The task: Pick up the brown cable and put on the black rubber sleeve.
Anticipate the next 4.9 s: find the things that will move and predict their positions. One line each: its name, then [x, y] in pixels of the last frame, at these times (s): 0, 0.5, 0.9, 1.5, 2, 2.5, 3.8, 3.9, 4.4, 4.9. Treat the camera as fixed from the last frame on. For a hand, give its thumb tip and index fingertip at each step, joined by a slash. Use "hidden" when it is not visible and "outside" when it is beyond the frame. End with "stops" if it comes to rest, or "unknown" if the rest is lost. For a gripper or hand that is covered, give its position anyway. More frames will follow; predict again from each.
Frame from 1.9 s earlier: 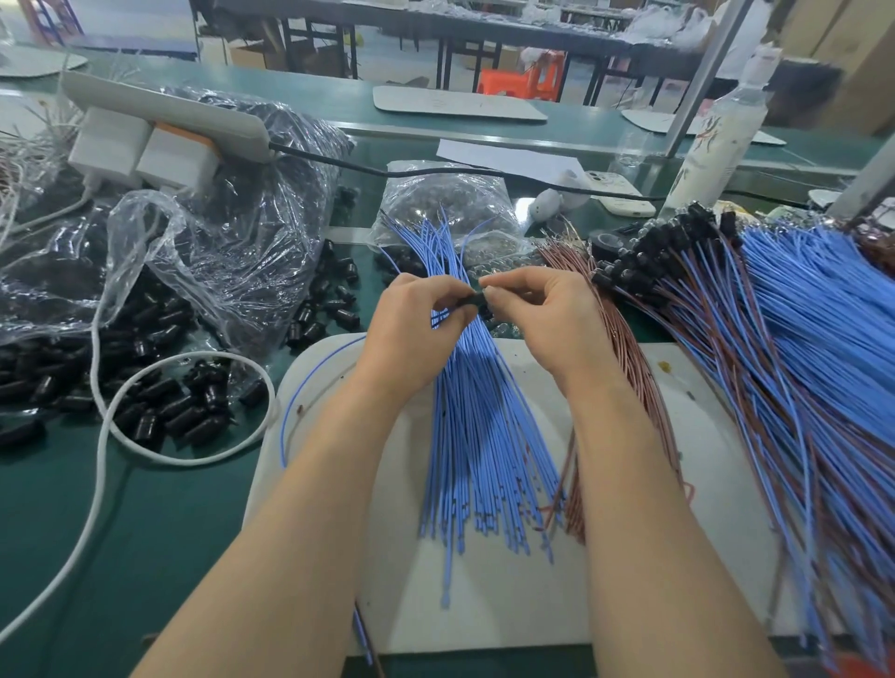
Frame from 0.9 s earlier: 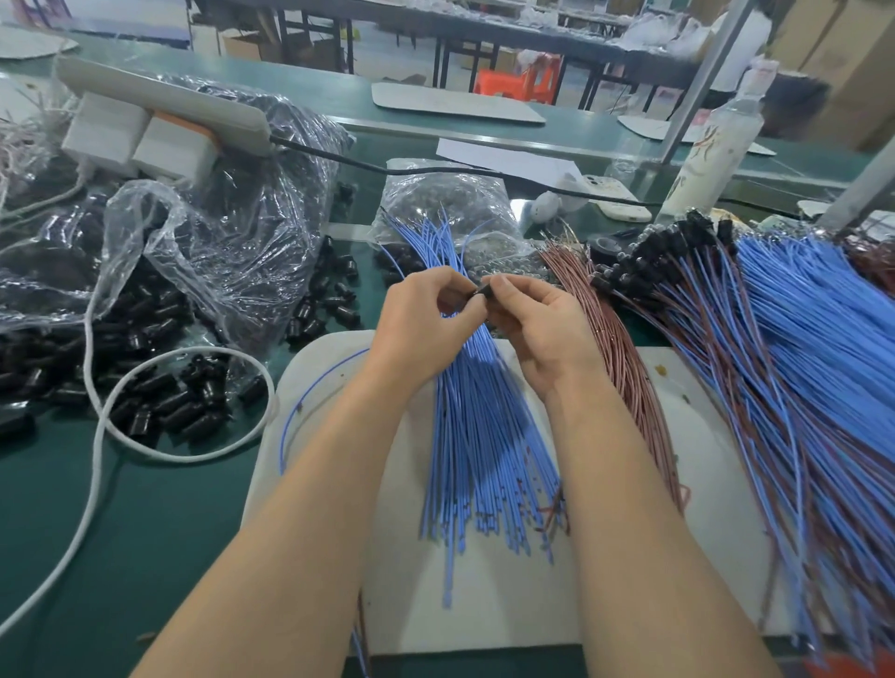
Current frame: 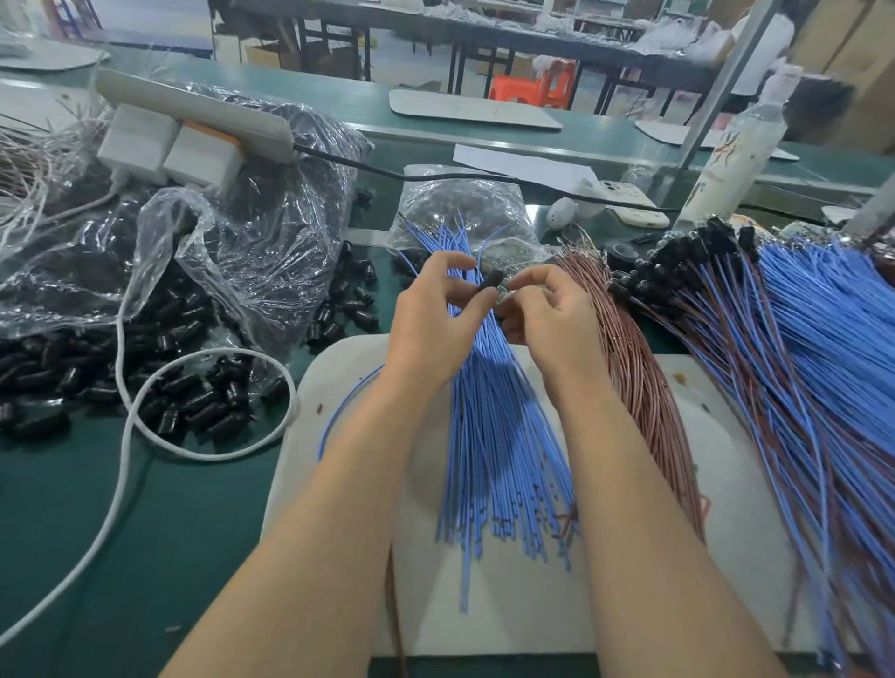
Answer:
black rubber sleeve: [491, 281] [506, 291] [492, 287] [508, 285] [510, 284] [519, 279] [523, 274] [526, 274] [510, 278] [486, 287]
brown cable: [392, 573] [403, 486] [405, 485] [402, 487] [397, 487] [401, 484] [392, 483] [391, 483] [380, 609] [400, 541]
blue cable: [331, 422] hidden hidden hidden hidden [494, 301] [495, 300] [494, 300] [343, 420] hidden
left hand: [494, 289]/[477, 267] [493, 302]/[501, 322] [491, 289]/[502, 306] [495, 297]/[504, 315] [490, 299]/[495, 306] [487, 299]/[494, 308] [496, 309]/[496, 316] [495, 309]/[494, 316] [506, 300]/[500, 281] [479, 305]/[483, 281]
right hand: [521, 293]/[510, 284] [514, 266]/[512, 273] [493, 272]/[487, 288] [523, 261]/[518, 268] [490, 285]/[491, 292] [499, 276]/[501, 283] [503, 274]/[506, 278] [507, 272]/[509, 279] [488, 276]/[490, 301] [469, 289]/[484, 283]

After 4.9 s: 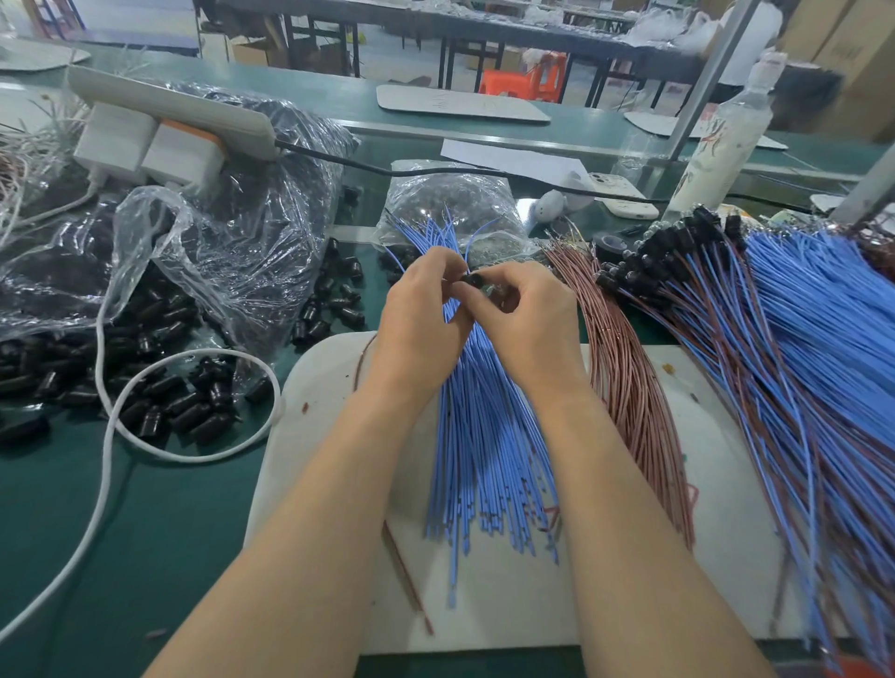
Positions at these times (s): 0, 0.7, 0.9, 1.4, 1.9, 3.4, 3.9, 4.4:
black rubber sleeve: [471, 281] [456, 283] [458, 285] [449, 288] [450, 291] [476, 299] [453, 283] [460, 283]
brown cable: [389, 538] [382, 545] [384, 547] [387, 535] [387, 537] [356, 656] [355, 663] [351, 665]
blue cable: hidden hidden hidden hidden [353, 380] [321, 400] hidden hidden
small clear bulb with metal leads: hidden hidden hidden [477, 269] [463, 283] [490, 292] [489, 277] [486, 267]
left hand: [465, 299]/[468, 275] [442, 292]/[457, 294] [441, 294]/[458, 295] [452, 283]/[450, 295] [444, 282]/[446, 293] [474, 303]/[481, 294] [452, 294]/[462, 278] [454, 294]/[469, 278]
right hand: [454, 284]/[469, 277] [440, 287]/[461, 283] [446, 289]/[460, 278] [484, 276]/[482, 252] [469, 280]/[467, 277] [493, 291]/[492, 284] [497, 278]/[492, 272] [502, 270]/[486, 263]

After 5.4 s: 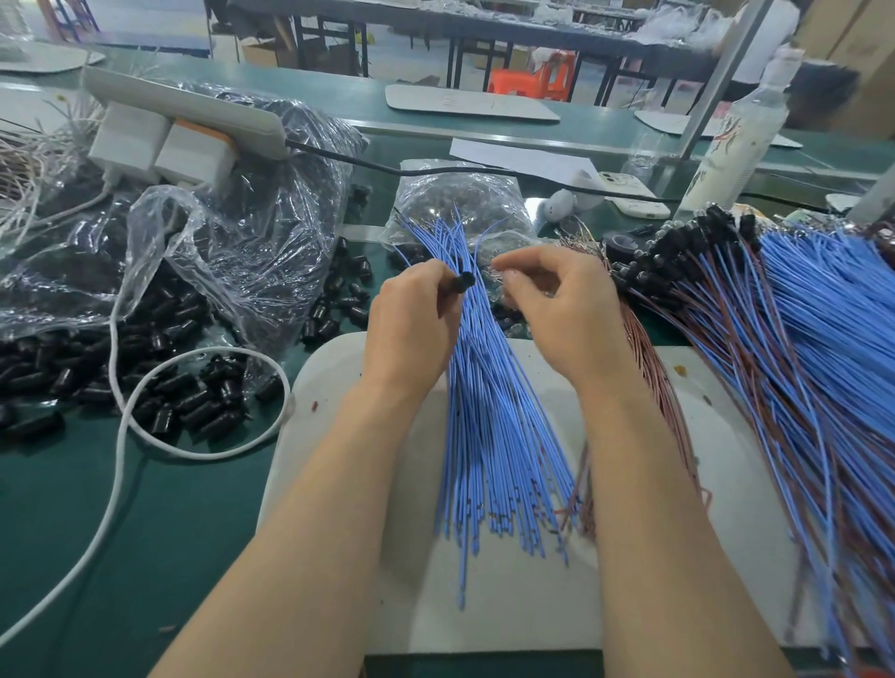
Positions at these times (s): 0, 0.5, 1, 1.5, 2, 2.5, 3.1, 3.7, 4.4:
black rubber sleeve: [463, 281] [464, 282] [485, 292] [488, 308] [489, 300] [487, 308] [476, 274] [528, 236] [487, 279]
brown cable: hidden hidden hidden [362, 663] [363, 663] [380, 538] [396, 419] [392, 389] [387, 356]
blue cable: hidden hidden hidden [351, 371] [337, 394] [334, 397] [329, 404] [323, 410] [306, 416]
small clear bulb with metal leads: [491, 267] [478, 276] [500, 282] [502, 299] [505, 290] [499, 293] [648, 243] hidden hidden
left hand: [453, 286]/[452, 290] [454, 281]/[462, 282] [484, 305]/[492, 290] [485, 314]/[496, 303] [488, 307]/[494, 300] [488, 312]/[494, 306] [477, 285]/[476, 280] [529, 239]/[530, 233] [482, 292]/[498, 273]
right hand: [507, 271]/[492, 262] [486, 275]/[482, 272] [507, 282]/[498, 275] [506, 300]/[501, 297] [509, 282]/[505, 283] [497, 292]/[493, 300] [642, 249]/[628, 261] [556, 324]/[563, 325] [515, 272]/[510, 257]

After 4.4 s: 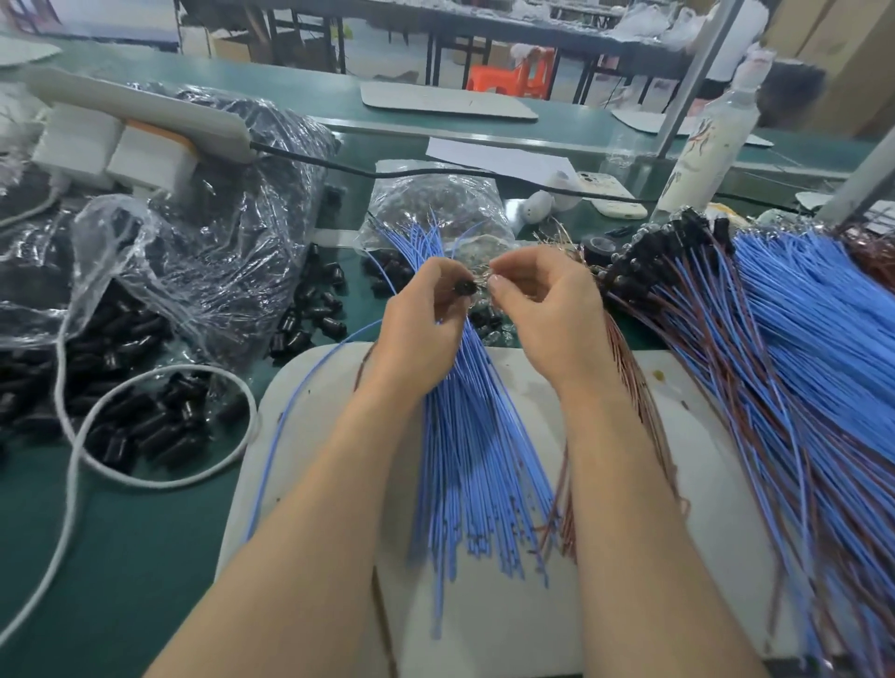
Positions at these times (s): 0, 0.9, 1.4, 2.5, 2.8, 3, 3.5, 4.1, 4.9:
black rubber sleeve: [464, 288] [474, 290] [461, 293] [458, 297] [471, 302] [477, 310] [479, 318] [464, 301] [458, 288]
brown cable: [362, 369] [341, 393] [339, 398] [335, 400] [326, 400] [315, 408] [312, 414] [319, 413] [368, 652]
blue cable: [277, 436] [254, 464] [246, 461] [246, 453] [241, 462] [229, 479] [220, 486] [226, 490] [264, 445]
small clear bulb with metal leads: [485, 278] hidden hidden [472, 292] [486, 294] [491, 302] [493, 310] [505, 286] [479, 279]
left hand: [460, 301]/[475, 281] [468, 301]/[480, 283] [443, 299]/[454, 297] [446, 298]/[450, 301] [467, 310]/[469, 297] [473, 315]/[479, 306] [478, 319]/[480, 313] [462, 306]/[471, 293] [450, 299]/[465, 283]
right hand: [493, 281]/[487, 266] [474, 294]/[477, 284] [454, 300]/[469, 290] [479, 287]/[474, 287] [492, 293]/[488, 288] [493, 305]/[494, 297] [495, 313]/[495, 308] [512, 280]/[510, 284] [491, 283]/[485, 276]

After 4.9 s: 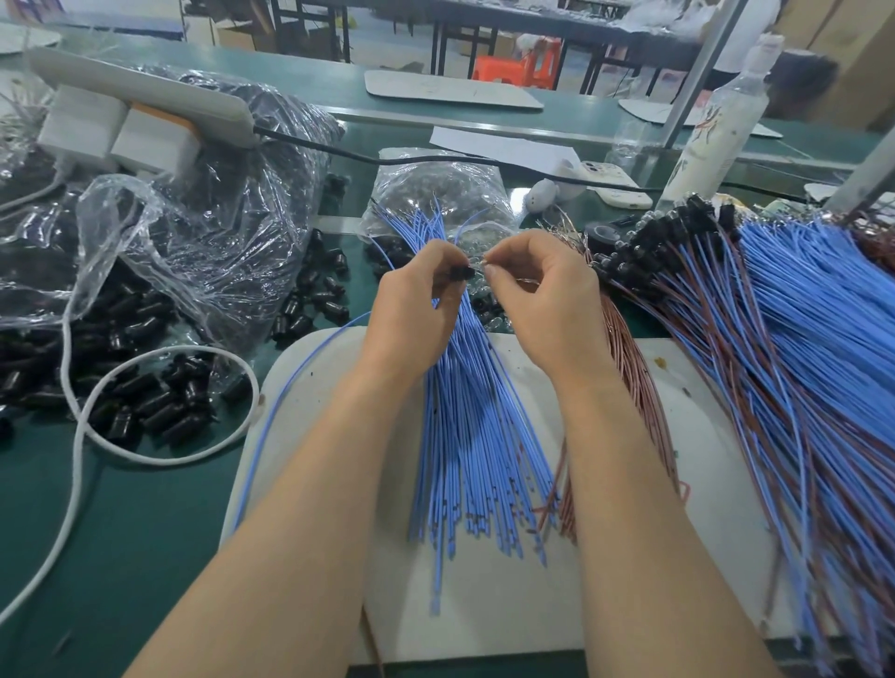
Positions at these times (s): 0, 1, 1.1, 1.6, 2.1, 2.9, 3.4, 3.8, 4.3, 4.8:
black rubber sleeve: [460, 273] [478, 290] [478, 294] [477, 287] [453, 272] [458, 275] [459, 275] [465, 277] [480, 277] [482, 286]
brown cable: [368, 629] [341, 364] [334, 371] [320, 396] [312, 399] [365, 638] [371, 599] [343, 366] [340, 362] [357, 640]
blue cable: [266, 426] [230, 471] [224, 475] [227, 473] [230, 472] [315, 421] [304, 422] [287, 425] [268, 455] [233, 487]
small clear bulb with metal leads: [481, 263] [495, 278] [496, 283] [501, 272] hidden hidden hidden hidden hidden hidden
small clear bulb with metal leads: hidden hidden hidden hidden hidden [513, 278] [486, 266] [479, 266] [496, 270] [495, 276]
left hand: [452, 284]/[467, 268] [482, 294]/[485, 280] [483, 298]/[488, 288] [477, 289]/[482, 280] [454, 275]/[456, 263] [453, 284]/[466, 271] [450, 285]/[468, 269] [458, 285]/[474, 270] [479, 286]/[485, 272] [480, 296]/[489, 288]
right hand: [493, 267]/[487, 260] [504, 276]/[494, 269] [503, 280]/[494, 274] [509, 272]/[499, 265] [557, 302]/[532, 280] [518, 284]/[512, 266] [490, 272]/[485, 258] [494, 268]/[482, 261] [504, 273]/[494, 262] [503, 285]/[490, 268]

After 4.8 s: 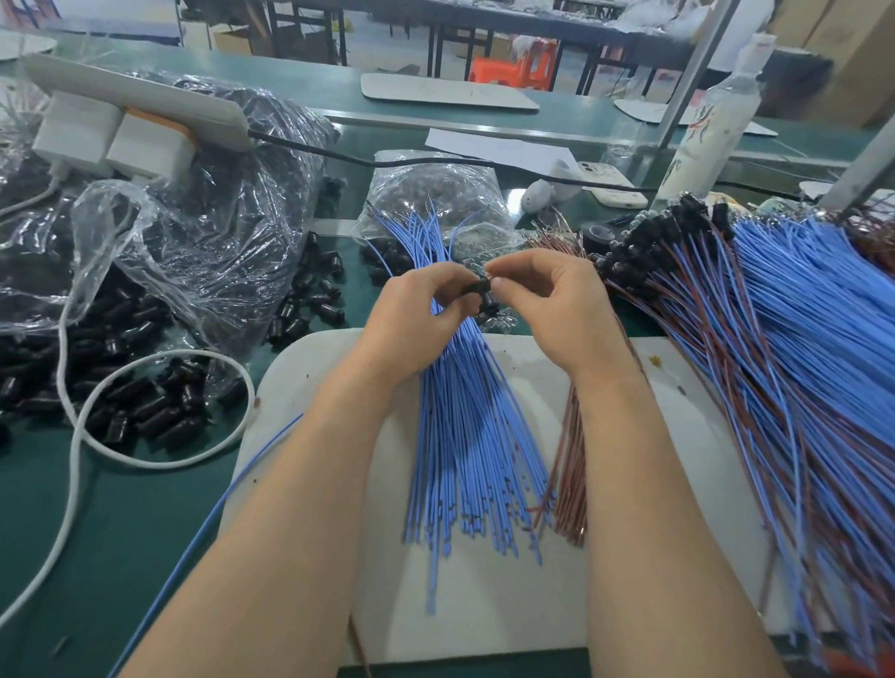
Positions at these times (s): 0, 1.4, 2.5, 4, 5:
black rubber sleeve: [477, 287] [469, 277] [455, 265] [460, 271] [458, 275]
brown cable: [355, 640] hidden [363, 588] [331, 380] [325, 385]
blue cable: [231, 489] [284, 447] hidden [282, 423] [270, 427]
small clear bulb with metal leads: [489, 277] [480, 266] [504, 265] hidden hidden
left hand: [475, 297]/[484, 288] [467, 284]/[481, 270] [449, 277]/[462, 259] [455, 281]/[469, 265] [450, 286]/[468, 269]
right hand: [498, 285]/[485, 268] [490, 269]/[478, 258] [507, 270]/[501, 261] [522, 303]/[527, 296] [489, 279]/[471, 265]

